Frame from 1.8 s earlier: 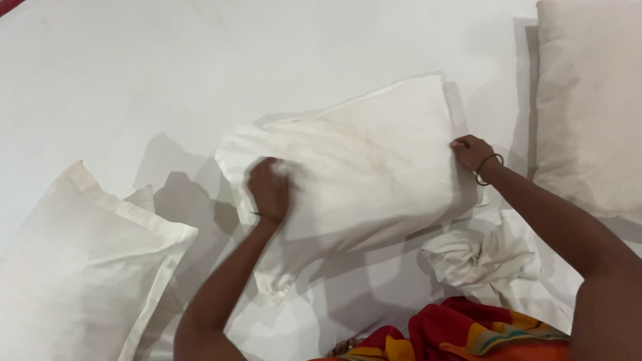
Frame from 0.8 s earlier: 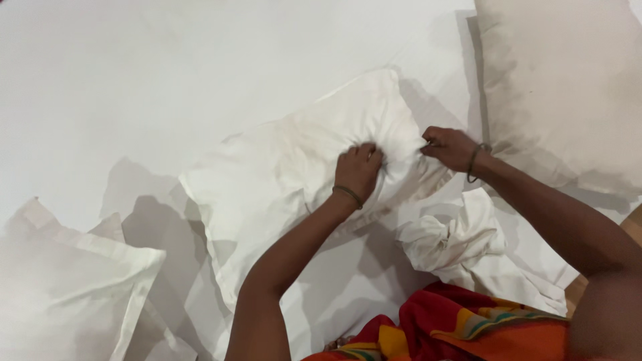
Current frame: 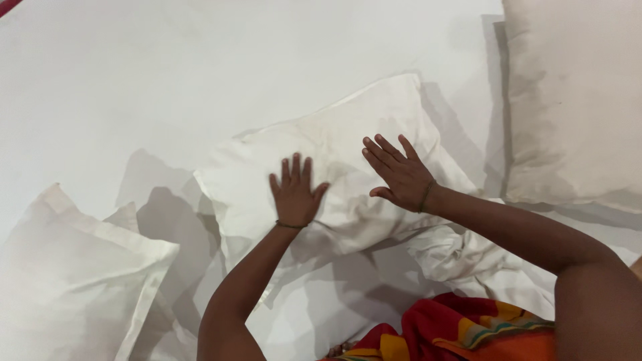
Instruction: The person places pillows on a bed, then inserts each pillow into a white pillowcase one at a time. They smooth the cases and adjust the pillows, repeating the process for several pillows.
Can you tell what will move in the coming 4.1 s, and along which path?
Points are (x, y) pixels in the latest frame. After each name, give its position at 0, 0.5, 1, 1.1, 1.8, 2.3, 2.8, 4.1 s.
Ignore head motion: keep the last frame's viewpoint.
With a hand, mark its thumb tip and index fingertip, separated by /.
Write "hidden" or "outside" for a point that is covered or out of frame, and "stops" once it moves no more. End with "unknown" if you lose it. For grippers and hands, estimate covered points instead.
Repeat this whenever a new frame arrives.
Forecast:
pillow in white case: (329, 175) (328, 182) (323, 216) (296, 229) (114, 316) (154, 277) (81, 318) (81, 318)
white pillowcase: (476, 263) (476, 263) (476, 263) (476, 263) (476, 263) (476, 263) (476, 263) (405, 262)
left hand: (327, 184)/(308, 158) (259, 197)/(226, 196) (244, 234)/(230, 245) (217, 259)/(201, 259) (52, 357)/outside (111, 268)/(59, 262) (258, 239)/(244, 207) (345, 222)/(346, 225)
right hand: (372, 194)/(369, 151) (407, 142)/(433, 127) (424, 165)/(429, 161) (423, 176)/(421, 174) (266, 245)/(276, 204) (253, 257)/(240, 223) (273, 244)/(255, 213) (376, 221)/(380, 215)

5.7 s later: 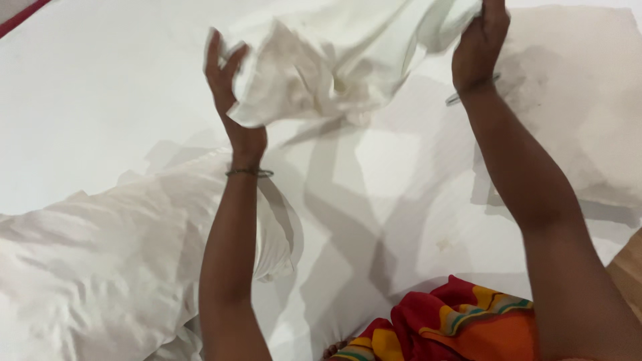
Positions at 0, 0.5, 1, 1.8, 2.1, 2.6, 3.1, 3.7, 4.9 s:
white pillowcase: (341, 60) (352, 171) (345, 173) (364, 201) (382, 208) (304, 209) (353, 130) (340, 137) (333, 123)
bare beige pillow: (577, 105) (577, 105) (577, 105) (577, 105) (577, 105) (577, 105) (577, 105) (519, 108) (432, 169)
left hand: (262, 87)/(243, 55) (308, 250)/(313, 240) (353, 256)/(353, 227) (340, 237)/(321, 228) (400, 273)/(401, 259) (216, 127)/(215, 122) (374, 103)/(358, 64) (361, 252)/(357, 244) (366, 213)/(364, 209)

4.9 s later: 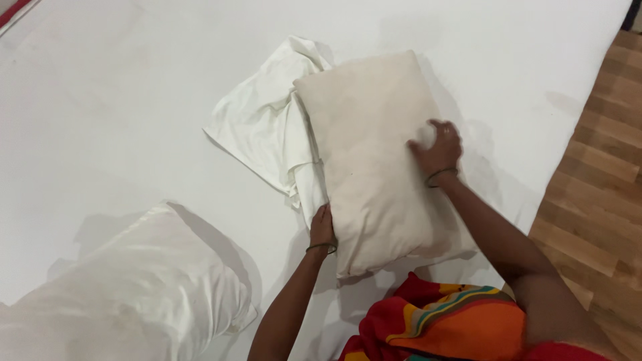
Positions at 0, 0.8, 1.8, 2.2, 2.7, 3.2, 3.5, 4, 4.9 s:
white pillowcase: (276, 125) (265, 144) (303, 126) (318, 132) (308, 128) (286, 109) (302, 129) (295, 154) (305, 136)
bare beige pillow: (381, 165) (384, 158) (397, 248) (400, 275) (395, 257) (377, 213) (388, 212) (400, 214) (408, 208)
left hand: (334, 209)/(332, 204) (379, 210)/(368, 196) (272, 204)/(269, 202) (271, 199)/(278, 187) (257, 205)/(266, 174) (256, 203)/(250, 160) (299, 215)/(310, 181) (361, 224)/(364, 207) (407, 170)/(407, 166)
right hand: (409, 147)/(428, 126) (374, 174)/(398, 140) (434, 245)/(434, 234) (434, 276)/(430, 259) (423, 247)/(416, 230) (398, 198)/(408, 194) (397, 184)/(403, 180) (381, 199)/(386, 186) (363, 210)/(362, 202)

